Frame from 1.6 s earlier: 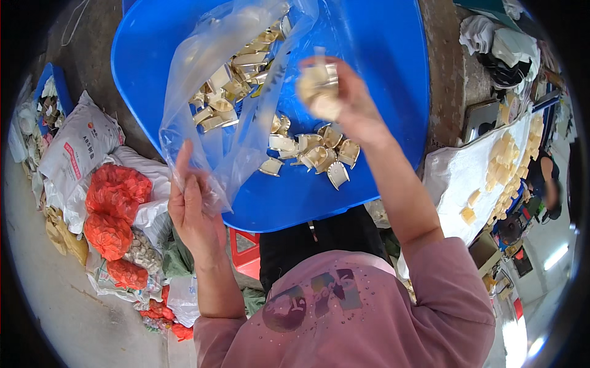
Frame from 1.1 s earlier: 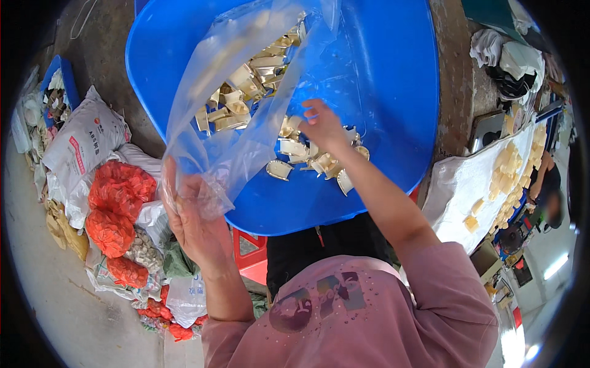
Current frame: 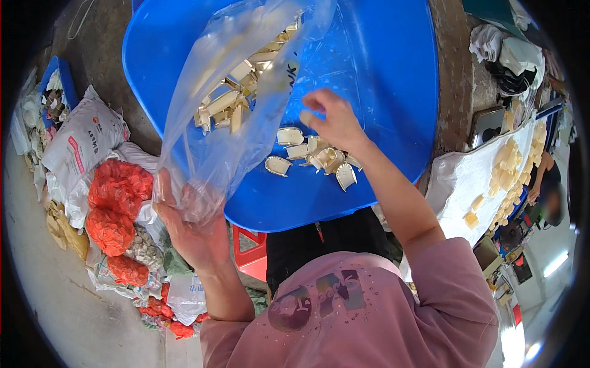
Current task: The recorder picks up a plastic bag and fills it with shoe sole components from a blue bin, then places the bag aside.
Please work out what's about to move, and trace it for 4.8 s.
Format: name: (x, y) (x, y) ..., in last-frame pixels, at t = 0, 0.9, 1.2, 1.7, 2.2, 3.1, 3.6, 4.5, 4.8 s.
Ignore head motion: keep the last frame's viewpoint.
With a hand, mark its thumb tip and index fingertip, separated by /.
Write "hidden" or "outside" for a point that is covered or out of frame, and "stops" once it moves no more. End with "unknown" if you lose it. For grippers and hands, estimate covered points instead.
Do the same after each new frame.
clear plastic bag: (235, 101) (230, 109) (238, 100) (247, 95) (243, 87) (249, 93) (245, 91) (243, 97) (247, 89)
handful of gold heel pieces: (325, 156) (255, 84) hidden hidden hidden hidden hidden hidden hidden
handful of gold heel pieces: hidden (342, 165) (342, 165) (356, 138) (237, 108) hidden hidden hidden hidden
handful of gold heel pieces: hidden hidden hidden hidden hidden (380, 136) (362, 136) (344, 119) (366, 118)
left hand: (151, 210)/(163, 168) (165, 209)/(169, 166) (169, 207)/(162, 167) (176, 199)/(178, 160) (178, 204)/(172, 162) (181, 199)/(179, 159) (185, 197)/(183, 160) (175, 211)/(185, 178) (185, 203)/(190, 169)
right hand: (300, 124)/(303, 100) (254, 90)/(252, 61) (338, 123)/(340, 92) (365, 140)/(355, 123) (241, 126)/(233, 86) (377, 138)/(374, 127) (368, 124)/(365, 104) (359, 142)/(336, 124) (363, 116)/(365, 90)

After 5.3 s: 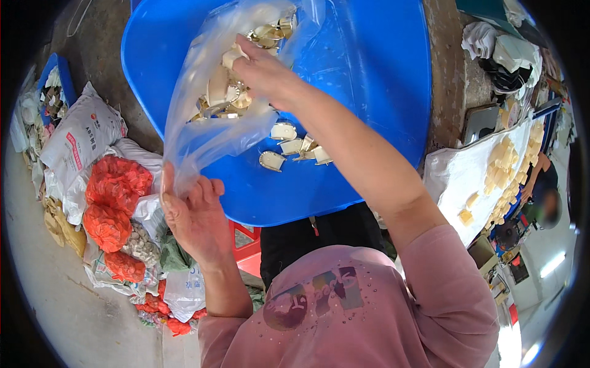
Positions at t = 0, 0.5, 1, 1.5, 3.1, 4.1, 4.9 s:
clear plastic bag: (226, 92) (227, 91) (233, 90) (229, 93) (222, 96) (237, 84) (239, 95)
handful of gold heel pieces: (322, 155) (323, 152) (343, 127) (338, 104) hidden hidden hidden
handful of gold heel pieces: hidden hidden hidden hidden (292, 135) (292, 135) (307, 145)
left hand: (164, 200)/(171, 158) (166, 196)/(179, 162) (173, 193)/(186, 162) (176, 189)/(187, 155) (185, 185)/(185, 155) (144, 160)/(154, 135) (197, 171)/(198, 154)
right hand: (230, 58)/(240, 48) (334, 164)/(324, 136) (340, 138)/(342, 117) (328, 121)/(334, 98) (293, 95)/(279, 78) (358, 37)/(353, 20) (321, 149)/(310, 141)

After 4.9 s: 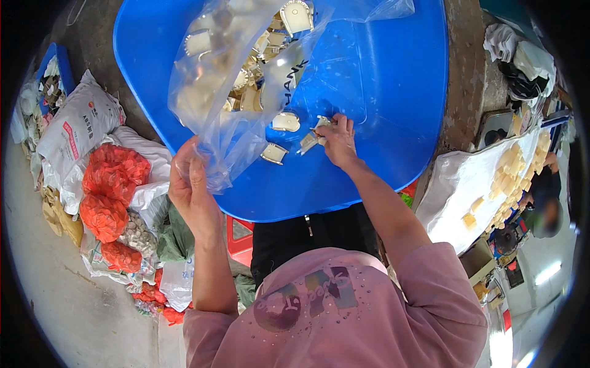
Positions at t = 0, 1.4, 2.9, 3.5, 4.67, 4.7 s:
clear plastic bag: (244, 78) (268, 51) stops
gold heel piece: (286, 121) (306, 148) (460, 316) (462, 302) (427, 309) (424, 307)
left hand: (194, 161)/(196, 142) (312, 161)/(299, 123) (447, 288)/(471, 302) (449, 312)/(466, 294) (425, 292)/(435, 279) (420, 288)/(433, 279)
right hand: (330, 141)/(319, 132) (348, 135)/(339, 124) (476, 293)/(471, 275) (469, 278)/(478, 267) (428, 318)/(462, 288) (427, 318)/(462, 291)

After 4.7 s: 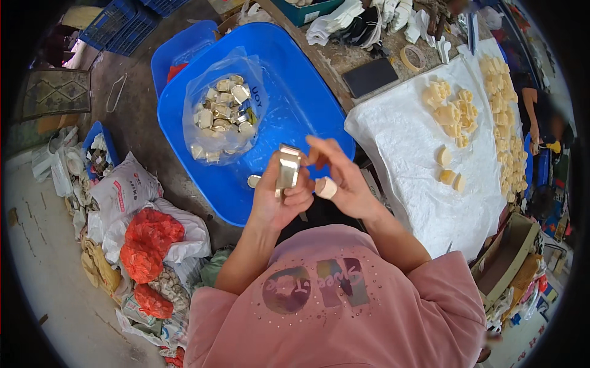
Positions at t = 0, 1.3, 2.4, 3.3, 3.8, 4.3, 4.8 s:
clear plastic bag: (223, 110) (223, 110) (208, 115) (218, 135) (261, 137) (287, 138) (299, 140)
gold heel piece: (289, 169) (240, 165) hidden hidden hidden hidden hidden
gold heel piece: (254, 181) (254, 181) (260, 193) hidden hidden hidden hidden
left hand: (271, 152)/(297, 156) (245, 161)/(257, 167) (214, 175)/(220, 170) (206, 192)/(200, 174) (242, 186)/(242, 178) (268, 174)/(265, 157) (265, 136)/(273, 138)
right hand: (312, 188)/(307, 142) (263, 140)/(252, 154) (261, 189)/(255, 187) (261, 104)/(261, 98) (247, 192)/(231, 166) (271, 174)/(264, 167) (269, 169)/(259, 161)

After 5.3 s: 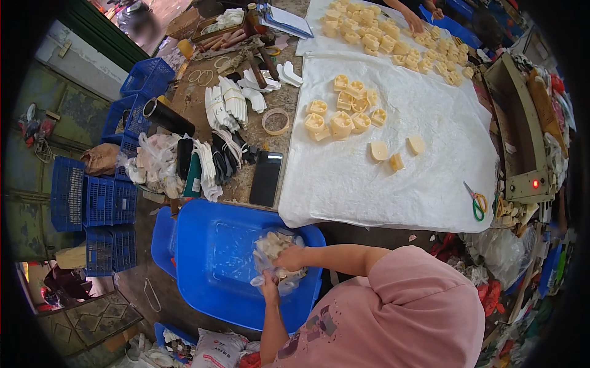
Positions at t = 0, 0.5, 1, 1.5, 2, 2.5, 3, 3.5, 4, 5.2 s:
clear plastic bag: (278, 258) (279, 256) (281, 256) (278, 257) (279, 256) (277, 262) (268, 259) (271, 256) (268, 260) (265, 265)
left hand: (266, 271)/(274, 270) (278, 274)/(278, 273) (276, 273)/(272, 272) (279, 275)/(276, 276) (286, 272)/(286, 265) (295, 292)/(295, 289) (281, 278)/(275, 265) (286, 266)/(279, 262) (284, 266)/(287, 263) (283, 269)/(281, 268)
right hand: (281, 266)/(273, 263) (266, 271)/(261, 270) (274, 269)/(278, 273) (271, 272)/(272, 276) (271, 246)/(269, 246) (273, 227)/(274, 229) (283, 270)/(279, 270) (270, 272)/(255, 267) (296, 265)/(292, 266) (287, 255)/(283, 259)

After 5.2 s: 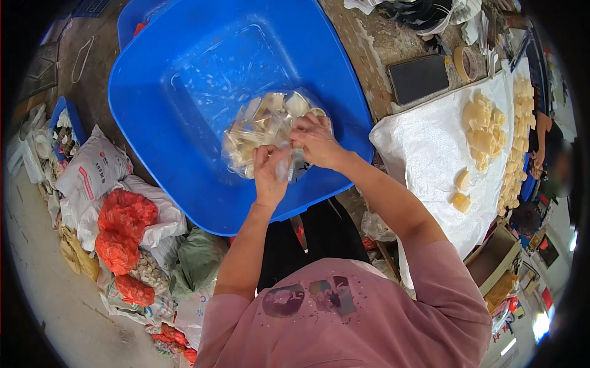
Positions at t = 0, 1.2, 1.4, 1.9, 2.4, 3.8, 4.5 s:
clear plastic bag: (275, 133) (110, 290) (124, 227) (171, 133) (169, 137) hidden hidden
large blue plastic bin: (240, 106) (235, 104) (238, 99) (259, 87) (239, 101) (361, 180) (361, 180)
red plastic stool: (242, 257) (242, 257) (242, 257) (242, 257) (242, 257) (275, 269) (248, 219)
left hand: (287, 159)/(288, 156) (115, 294)/(126, 290) (130, 221)/(140, 225) (177, 148)/(183, 149) (177, 178)/(176, 174) (411, 262)/(417, 268) (415, 257)/(422, 267)
right hand: (304, 145)/(295, 145) (345, 131)/(337, 122) (344, 150)/(335, 141) (342, 197)/(339, 187) (317, 217)/(316, 206) (288, 271)/(290, 273) (290, 234)/(283, 233)

